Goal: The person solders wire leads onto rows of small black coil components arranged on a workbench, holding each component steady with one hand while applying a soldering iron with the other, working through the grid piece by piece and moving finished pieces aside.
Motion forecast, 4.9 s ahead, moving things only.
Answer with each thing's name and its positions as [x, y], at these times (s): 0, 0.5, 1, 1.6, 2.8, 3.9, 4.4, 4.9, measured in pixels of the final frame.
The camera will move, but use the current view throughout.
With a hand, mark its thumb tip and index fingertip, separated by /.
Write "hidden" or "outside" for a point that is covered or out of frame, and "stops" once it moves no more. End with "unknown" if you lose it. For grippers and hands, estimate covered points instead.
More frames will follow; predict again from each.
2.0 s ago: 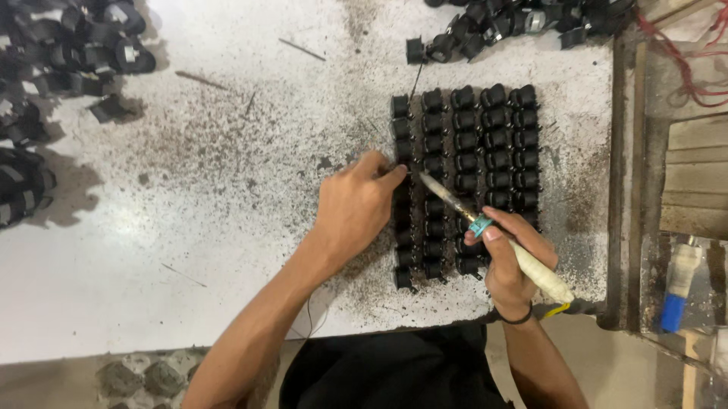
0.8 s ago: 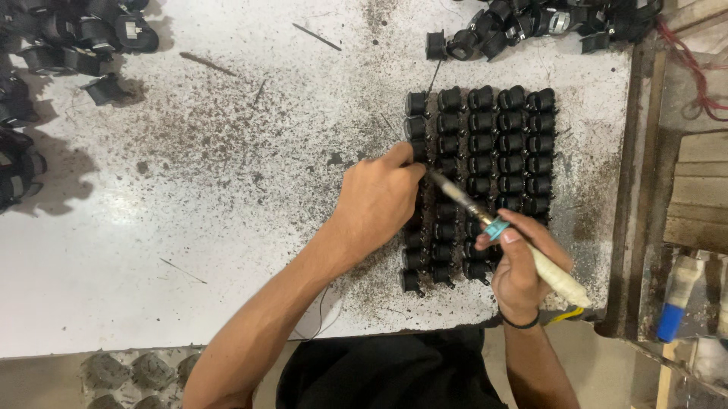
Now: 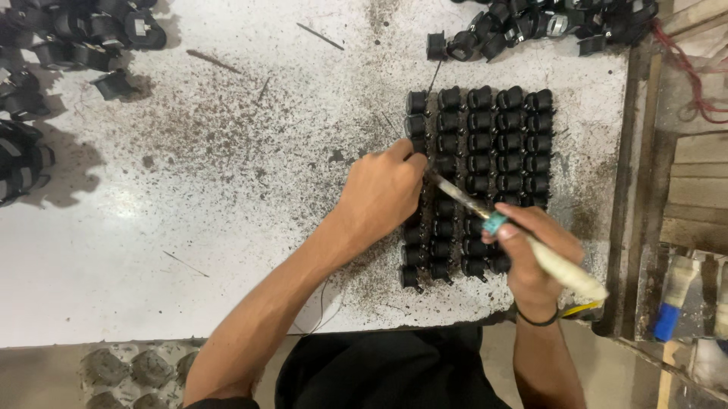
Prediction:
soldering iron with teal collar and yellow cord: [516, 237] [513, 212] [511, 211] [514, 203] [513, 209] [523, 189] [517, 185] [514, 185]
thin solder wire: [322, 295] [340, 291] [344, 289] [344, 283] [345, 282] [354, 292] [347, 284] [347, 281]
left hand: [410, 173]/[415, 171] [408, 151]/[431, 129] [409, 156]/[413, 151] [413, 154]/[415, 155] [410, 154]/[414, 149] [416, 130]/[433, 113] [412, 134]/[419, 125] [410, 133]/[418, 122]
right hand: [506, 229]/[504, 209] [510, 205]/[509, 186] [499, 204]/[499, 184] [516, 193]/[508, 177] [501, 201]/[501, 182] [520, 183]/[517, 164] [514, 177]/[513, 159] [510, 177]/[511, 158]

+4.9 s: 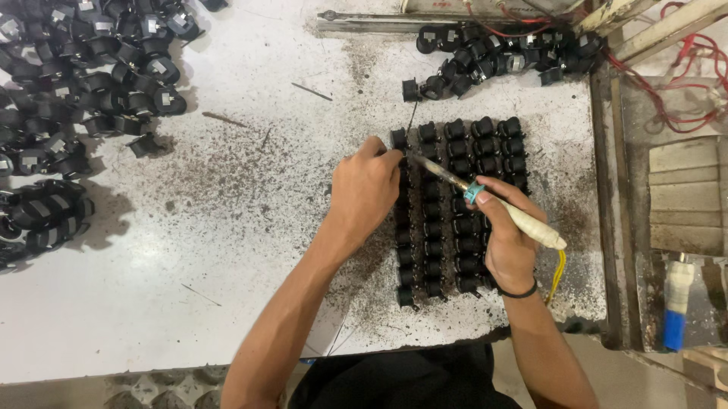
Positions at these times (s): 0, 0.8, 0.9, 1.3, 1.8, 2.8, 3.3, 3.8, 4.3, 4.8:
soldering iron with teal collar and yellow cord: [489, 202] [490, 200] [489, 199] [487, 201] [487, 202] [487, 202] [489, 200] [537, 179] [491, 173] [490, 174]
thin solder wire: [345, 301] [339, 257] [338, 255] [342, 259] [347, 273] [349, 268] [348, 260] [344, 315] [338, 270] [338, 266]
left hand: [391, 164]/[398, 155] [393, 159]/[399, 151] [394, 157]/[399, 151] [393, 158]/[399, 153] [398, 158]/[403, 153] [397, 159]/[401, 155] [397, 159]/[400, 156] [419, 149]/[425, 154] [391, 144]/[400, 136] [398, 138]/[398, 139]
right hand: [484, 196]/[484, 179] [486, 192]/[480, 179] [488, 191]/[481, 178] [483, 194]/[481, 178] [484, 193]/[478, 180] [482, 194]/[481, 180] [485, 192]/[484, 176] [531, 169]/[525, 151] [486, 167]/[484, 151] [483, 168]/[479, 151]

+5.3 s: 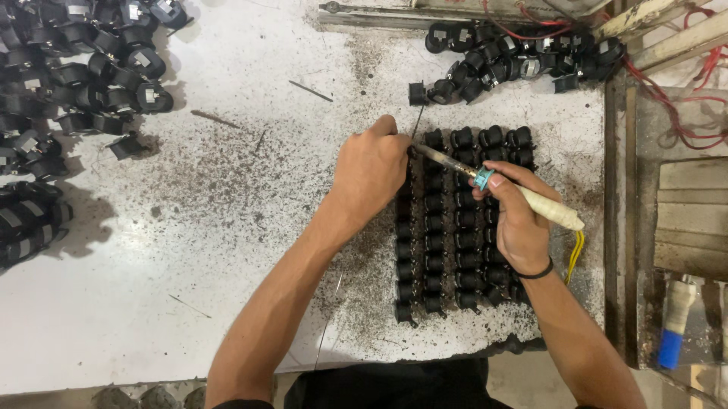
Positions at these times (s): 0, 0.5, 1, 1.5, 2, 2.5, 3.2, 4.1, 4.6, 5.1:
soldering iron with teal collar and yellow cord: [498, 186] [498, 185] [499, 186] [612, 279] [716, 406] outside [714, 328] stops
cream soldering iron with green cord: hidden hidden hidden hidden outside outside outside [556, 313] [563, 180] [517, 178]
thin solder wire: [339, 281] [342, 277] [340, 275] [335, 259] [391, 385] outside [530, 404] [570, 389] [416, 387] [365, 244]
left hand: [398, 150]/[403, 148] [399, 149]/[403, 148] [402, 146]/[401, 144] [403, 153]/[406, 139] [373, 229]/[398, 226] outside [518, 397]/[532, 401] [611, 392]/[621, 389] [478, 217]/[510, 216] [436, 143]/[443, 127]
right hand: [498, 180]/[490, 166] [497, 181]/[491, 166] [492, 181]/[487, 164] [615, 271]/[621, 254] outside outside outside outside [614, 211]/[589, 182] [537, 176]/[530, 159]

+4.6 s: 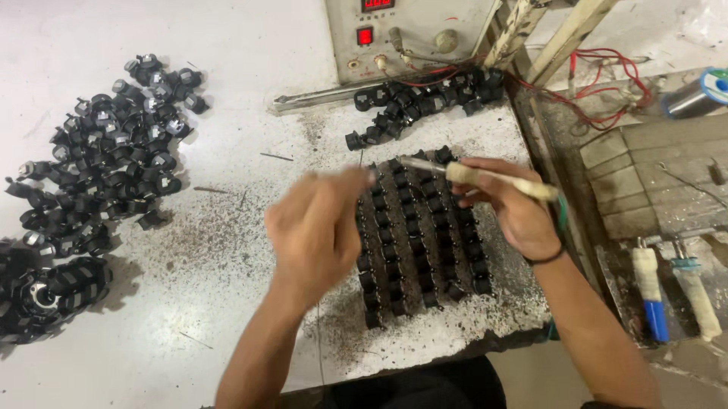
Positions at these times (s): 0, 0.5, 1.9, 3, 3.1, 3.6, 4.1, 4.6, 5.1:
cream soldering iron with green cord: [478, 177] [455, 188] [453, 192] [467, 183] [473, 190] [455, 202] stops
thin solder wire: [318, 324] [322, 258] [332, 272] [332, 278] [330, 287] [329, 297] [335, 297] stops
left hand: [344, 194]/[362, 188] [365, 170]/[368, 158] [367, 170]/[368, 172] [366, 167]/[365, 167] [361, 174]/[359, 171] [370, 185]/[371, 184] stops
right hand: [489, 183]/[471, 167] [448, 177]/[441, 166] [443, 183]/[436, 172] [458, 176]/[450, 165] [465, 180]/[457, 168] [448, 193]/[441, 183] stops

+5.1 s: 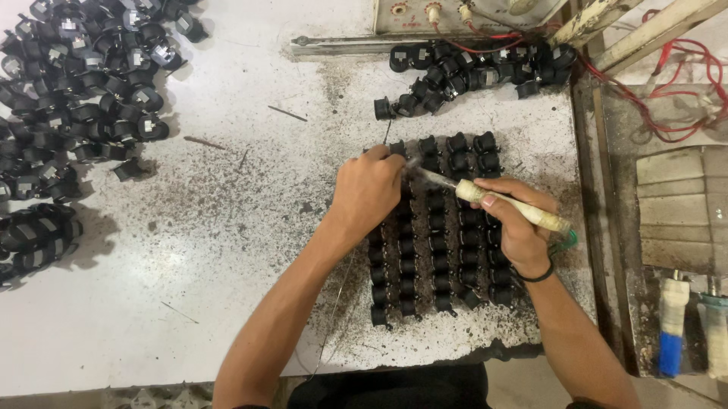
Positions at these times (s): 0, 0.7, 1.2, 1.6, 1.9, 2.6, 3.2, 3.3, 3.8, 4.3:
cream soldering iron with green cord: [489, 199] [497, 214] [493, 215] [498, 218] [498, 216] [533, 218] [499, 236] [497, 236] [502, 236] [497, 240]
thin solder wire: [344, 293] [331, 337] [331, 339] [328, 339] [328, 339] [329, 348] [318, 359] [316, 361] [319, 359] [322, 354]
left hand: [396, 169]/[398, 168] [399, 192]/[402, 185] [400, 195]/[402, 190] [396, 193]/[404, 186] [396, 195]/[402, 189] [398, 194]/[397, 194] [395, 217]/[403, 206] [400, 217]/[407, 205] [398, 219]/[406, 210] [395, 215]/[402, 206]
right hand: [489, 197]/[481, 183] [501, 212]/[491, 200] [498, 210]/[487, 199] [502, 213]/[492, 200] [499, 214]/[489, 203] [535, 216]/[523, 202] [503, 232]/[492, 221] stops

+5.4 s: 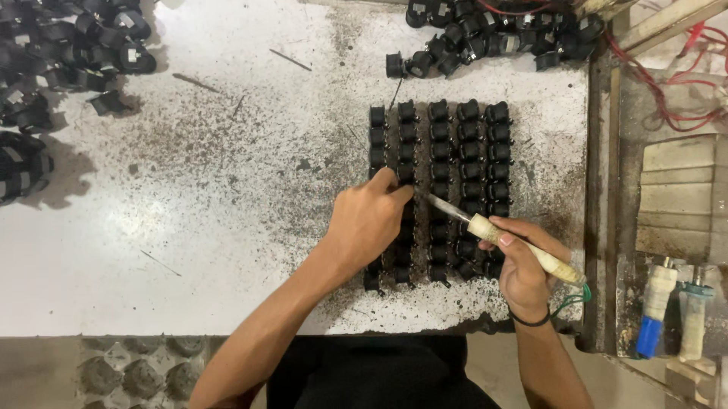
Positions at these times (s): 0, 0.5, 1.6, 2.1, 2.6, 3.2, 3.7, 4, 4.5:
cream soldering iron with green cord: [503, 237] [495, 240] [520, 254] [495, 265] [503, 268] [501, 269] [503, 290] [496, 291] [490, 296]
left hand: [392, 205]/[406, 193] [400, 209]/[402, 204] [389, 219]/[403, 210] [392, 229]/[407, 213] [396, 223]/[404, 219] [393, 221]/[403, 210] [364, 223]/[381, 209] [390, 242]/[406, 228] [392, 248]/[404, 232]
right hand: [508, 236]/[499, 222] [503, 239]/[497, 225] [534, 253]/[526, 236] [501, 263]/[494, 248] [503, 268]/[499, 252] [500, 269]/[495, 250] [515, 291]/[509, 276] [501, 291]/[494, 272] [496, 294]/[489, 276]

